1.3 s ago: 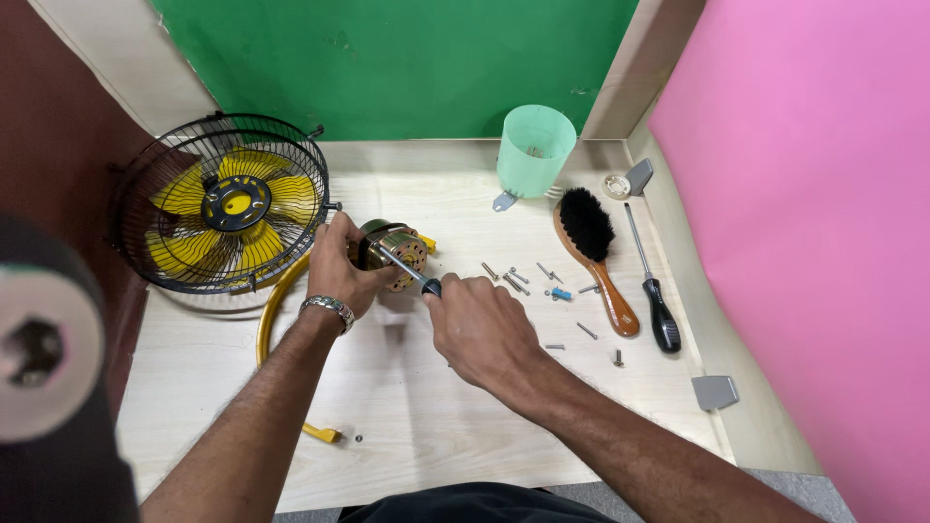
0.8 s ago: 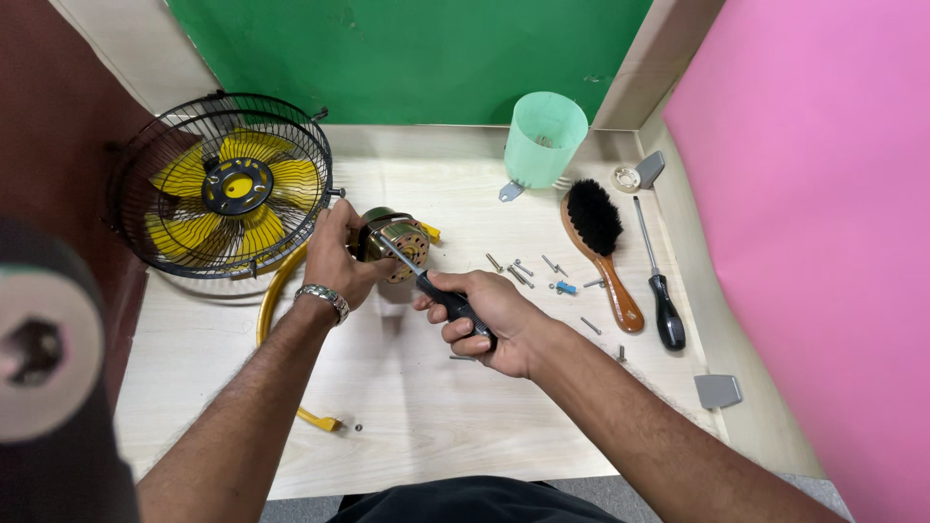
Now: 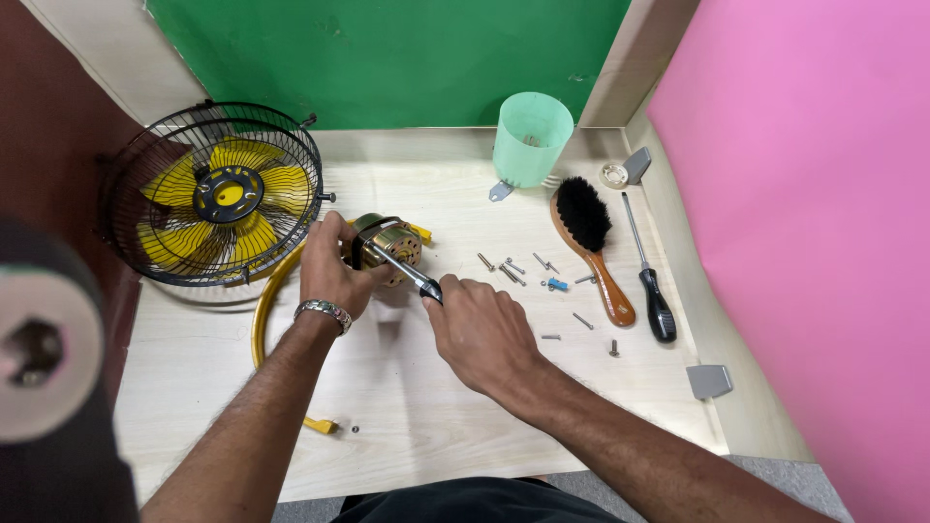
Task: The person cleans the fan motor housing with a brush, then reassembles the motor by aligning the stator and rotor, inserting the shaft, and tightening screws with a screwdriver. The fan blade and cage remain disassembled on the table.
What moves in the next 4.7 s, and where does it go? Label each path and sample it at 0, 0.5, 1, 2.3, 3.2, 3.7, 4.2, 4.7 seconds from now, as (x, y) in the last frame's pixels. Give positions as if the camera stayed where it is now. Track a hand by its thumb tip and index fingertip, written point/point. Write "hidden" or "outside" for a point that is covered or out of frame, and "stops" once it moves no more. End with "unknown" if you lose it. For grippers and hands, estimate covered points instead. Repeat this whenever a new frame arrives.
metal fan motor with shaft: (387, 247) (393, 250) (392, 249) (387, 265) (402, 255) (407, 259) (406, 273) (407, 279)
black-handled screwdriver: (427, 286) (424, 286) (413, 287) (494, 293) (468, 297) stops
left hand: (394, 271)/(354, 243) (394, 273)/(356, 241) (394, 273)/(356, 240) (391, 291)/(352, 255) (418, 282)/(379, 228) (424, 303)/(397, 225) (414, 313)/(387, 241) (414, 304)/(381, 247)
right hand: (429, 303)/(450, 312) (422, 296)/(439, 323) (424, 285)/(416, 319) (492, 303)/(489, 318) (511, 287)/(518, 285) (521, 300)/(525, 295) (520, 281)/(528, 272) (519, 268)/(521, 267)

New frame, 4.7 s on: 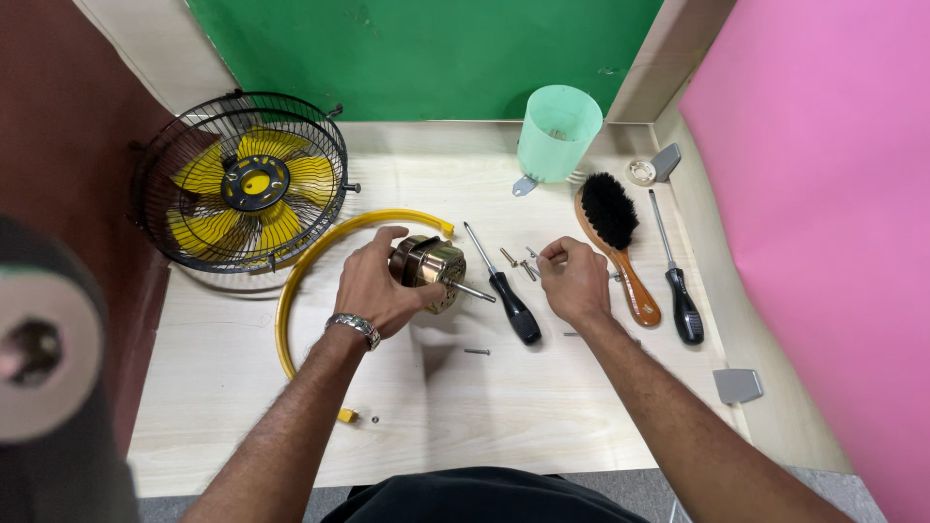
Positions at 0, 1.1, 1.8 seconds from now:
small silver screw: (535, 254) (437, 259) (435, 252)
left hand: (435, 295)/(402, 236) (438, 293)/(416, 236) (430, 299)/(422, 238)
right hand: (539, 261)/(542, 260) (436, 269)/(440, 261) (438, 267)/(445, 252)

